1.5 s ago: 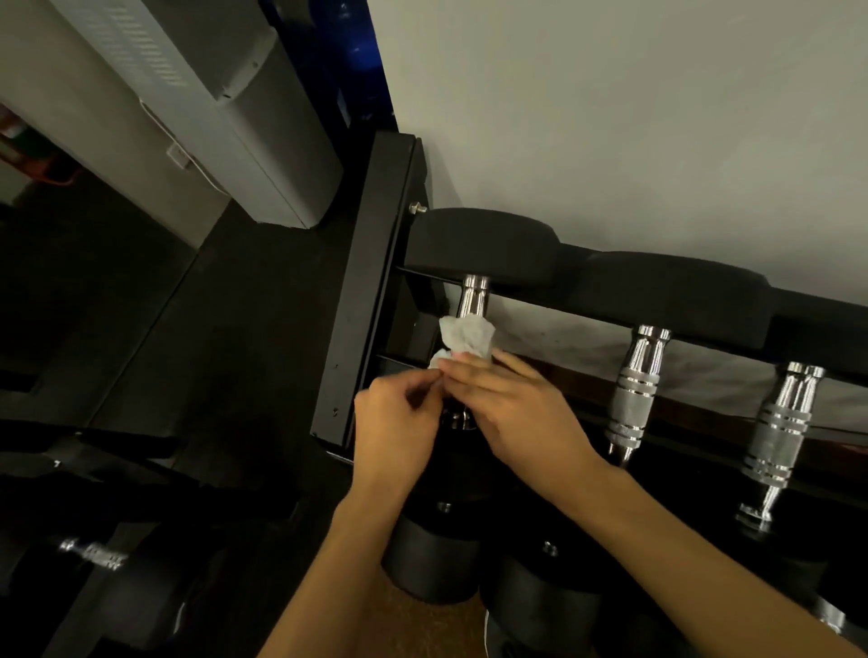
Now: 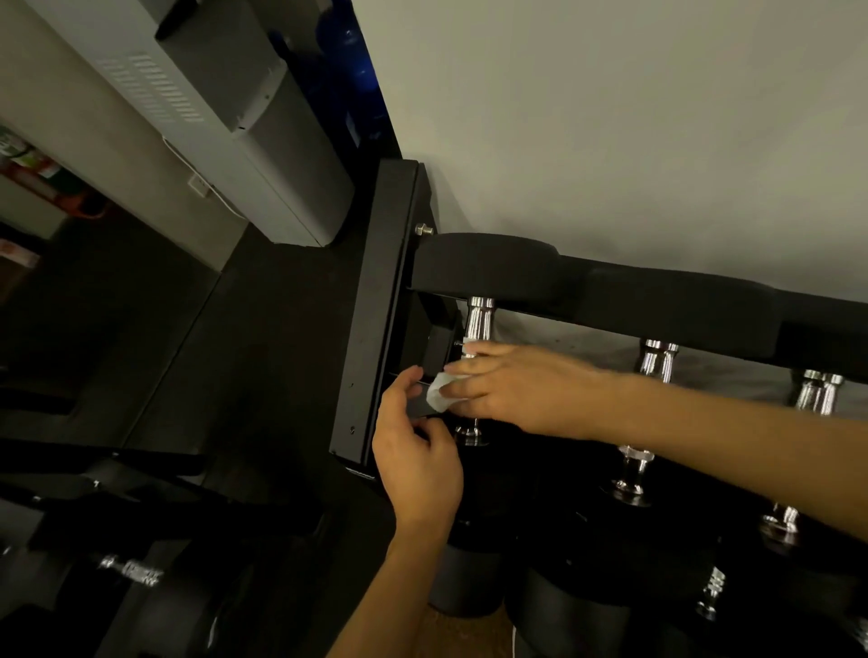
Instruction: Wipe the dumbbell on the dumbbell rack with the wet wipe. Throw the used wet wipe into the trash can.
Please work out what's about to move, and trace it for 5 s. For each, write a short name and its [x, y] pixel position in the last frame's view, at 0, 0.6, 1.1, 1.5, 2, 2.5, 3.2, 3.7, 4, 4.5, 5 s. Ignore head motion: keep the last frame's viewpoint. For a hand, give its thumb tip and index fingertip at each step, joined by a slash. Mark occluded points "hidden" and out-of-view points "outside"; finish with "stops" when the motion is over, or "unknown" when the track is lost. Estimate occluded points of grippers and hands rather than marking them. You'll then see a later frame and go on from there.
white wet wipe: [443, 392] [452, 386] [508, 327] [492, 408] [600, 471] hidden hidden hidden hidden hidden outside
left hand: [426, 419]/[419, 367] [431, 417]/[417, 369] [432, 416]/[421, 372] [424, 418]/[418, 377] [569, 484]/[580, 418] unknown
right hand: [484, 406]/[444, 406] [488, 431]/[458, 422] [517, 329]/[501, 313] [506, 439]/[477, 426] [644, 494]/[607, 474] unknown

